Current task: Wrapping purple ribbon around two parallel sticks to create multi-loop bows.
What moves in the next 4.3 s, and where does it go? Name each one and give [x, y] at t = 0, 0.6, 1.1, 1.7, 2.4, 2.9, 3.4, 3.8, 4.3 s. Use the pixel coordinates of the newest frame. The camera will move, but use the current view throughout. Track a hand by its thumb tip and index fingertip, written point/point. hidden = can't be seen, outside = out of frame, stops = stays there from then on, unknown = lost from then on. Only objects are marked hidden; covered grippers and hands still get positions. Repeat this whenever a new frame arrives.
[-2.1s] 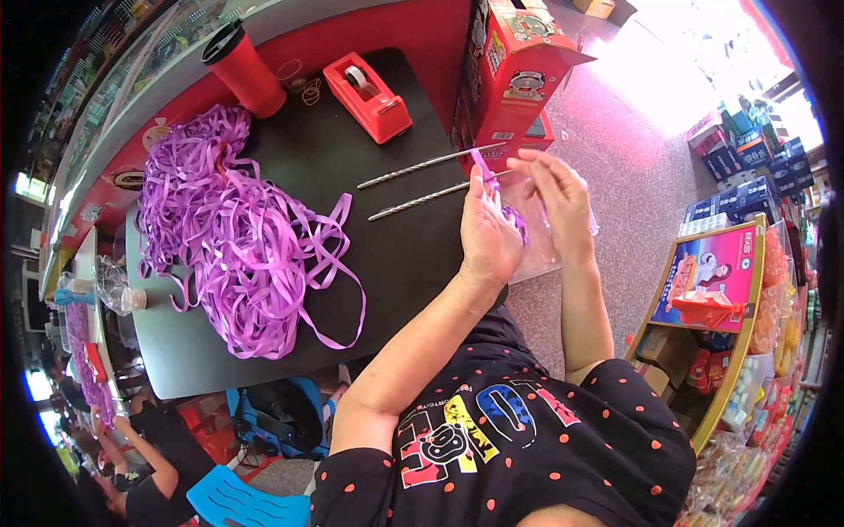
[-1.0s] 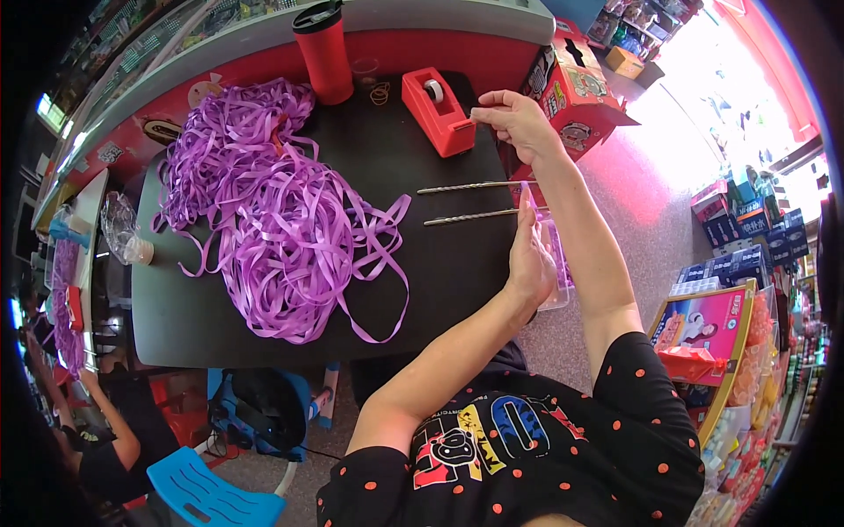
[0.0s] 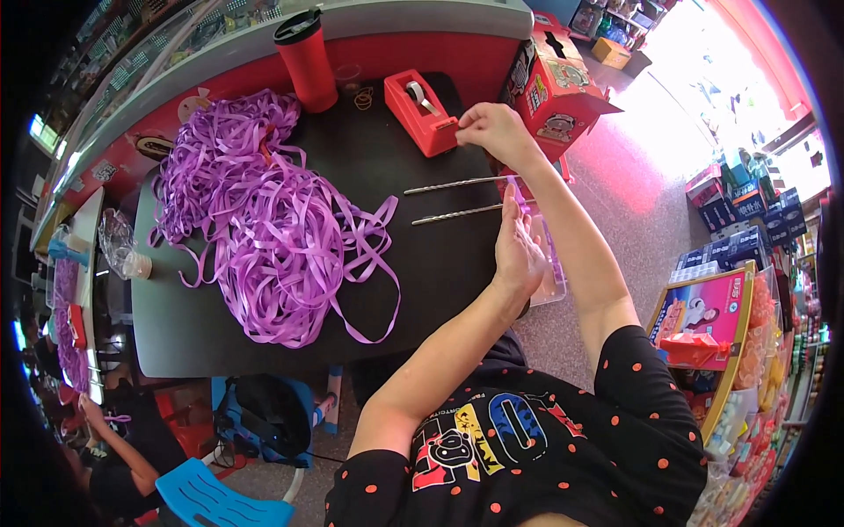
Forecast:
small piece of clear tape: [458, 129] [531, 192] hidden hidden hidden hidden hidden hidden hidden
left hand: [508, 199]/[511, 186] [524, 201]/[527, 191] [527, 206]/[525, 199] [526, 210]/[500, 187] [530, 220]/[500, 191] [506, 209]/[501, 190] [503, 207]/[504, 186] stops
right hand: [465, 134]/[466, 127] [537, 198]/[534, 177] [553, 193]/[541, 188] [554, 179]/[548, 180] [513, 185]/[516, 189] [540, 213]/[539, 213] [525, 214]/[533, 206] stops

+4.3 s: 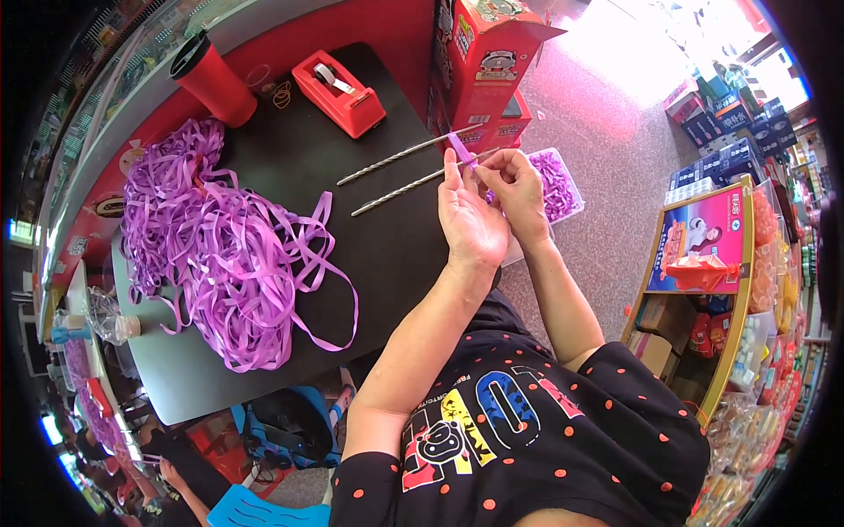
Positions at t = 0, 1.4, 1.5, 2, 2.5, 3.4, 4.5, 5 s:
right hand: [482, 171]/[489, 165] [460, 141]/[462, 143] [459, 140]/[463, 142] [461, 139]/[469, 136] [489, 122]/[487, 128] [462, 155]/[438, 151] [466, 146]/[457, 150] [473, 132]/[470, 145]

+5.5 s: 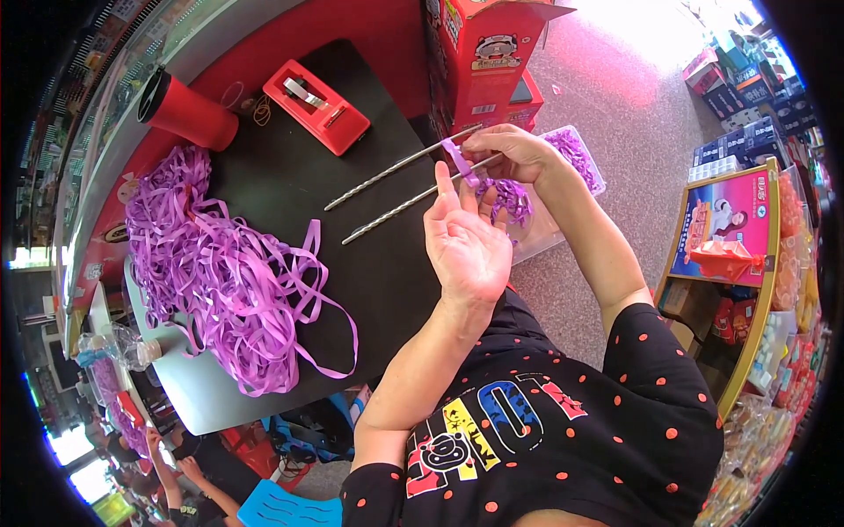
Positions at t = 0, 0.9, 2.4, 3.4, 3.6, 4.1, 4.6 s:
long purple ribbon strip: [355, 343] [355, 343] [355, 343] [355, 343] [341, 324] [370, 313] [463, 293]
left hand: [441, 196]/[448, 162] [441, 197]/[448, 161] [439, 322]/[440, 272] [447, 316]/[453, 290] [461, 345]/[468, 330] [366, 344]/[417, 312] [408, 275]/[422, 243]
right hand: [467, 141]/[460, 147] [474, 147]/[474, 150] [465, 120]/[475, 121] [396, 150]/[392, 140] [311, 273]/[315, 257] [469, 367]/[463, 345] [583, 245]/[573, 225]

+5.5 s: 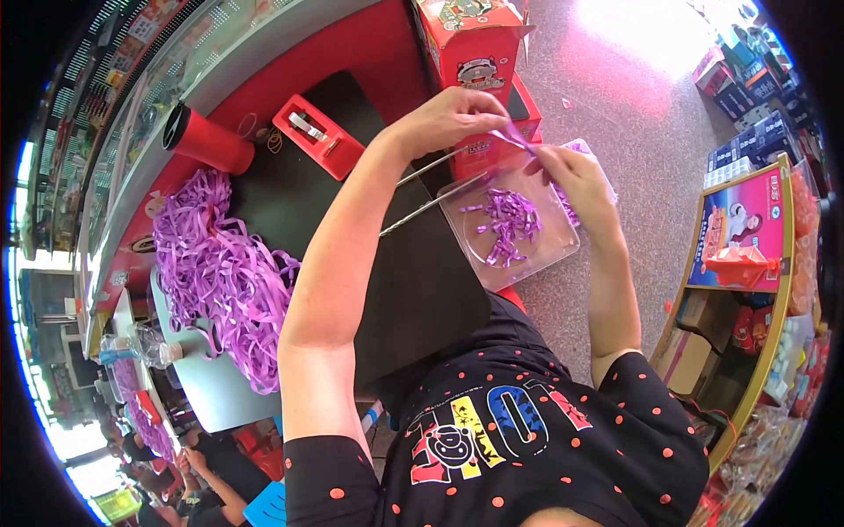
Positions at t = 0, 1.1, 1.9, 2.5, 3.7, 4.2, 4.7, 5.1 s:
long purple ribbon strip: [514, 140] [467, 194] [456, 181] [473, 174] [466, 205] [476, 225] [474, 241] [490, 253]
left hand: [506, 123]/[506, 130] [436, 163]/[432, 159] [436, 164]/[433, 160] [438, 163]/[433, 159] [436, 164]/[432, 160] [437, 160]/[431, 155] [437, 159]/[434, 150] [435, 156]/[439, 148]
right hand: [544, 150]/[535, 147] [458, 172]/[452, 173] [471, 185]/[468, 175] [505, 185]/[499, 185] [488, 240]/[493, 235] [506, 296]/[507, 287] [512, 335]/[509, 323] [546, 353]/[537, 339]

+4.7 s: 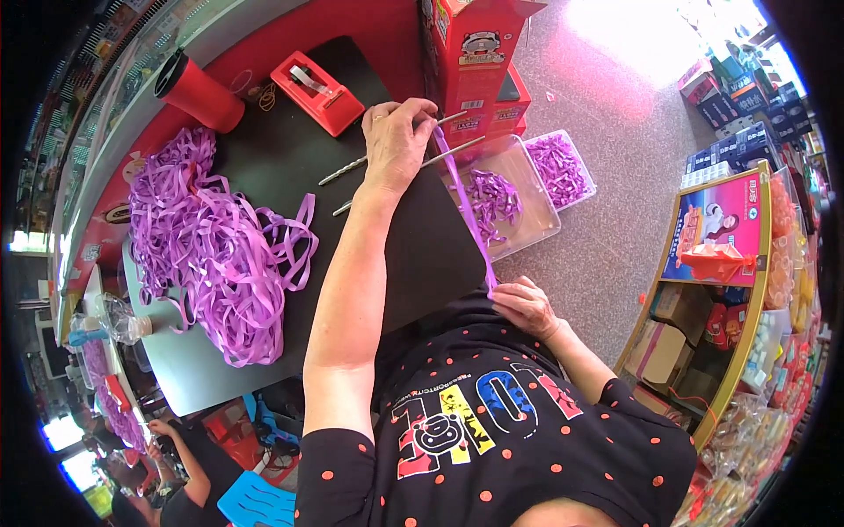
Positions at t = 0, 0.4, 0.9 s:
long purple ribbon strip: [466, 207] [484, 216] [465, 150]
left hand: [434, 123]/[431, 116] [432, 121]/[436, 114] [433, 119]/[431, 92]
right hand: [498, 308]/[495, 295] [535, 324]/[527, 308] [642, 165]/[578, 63]

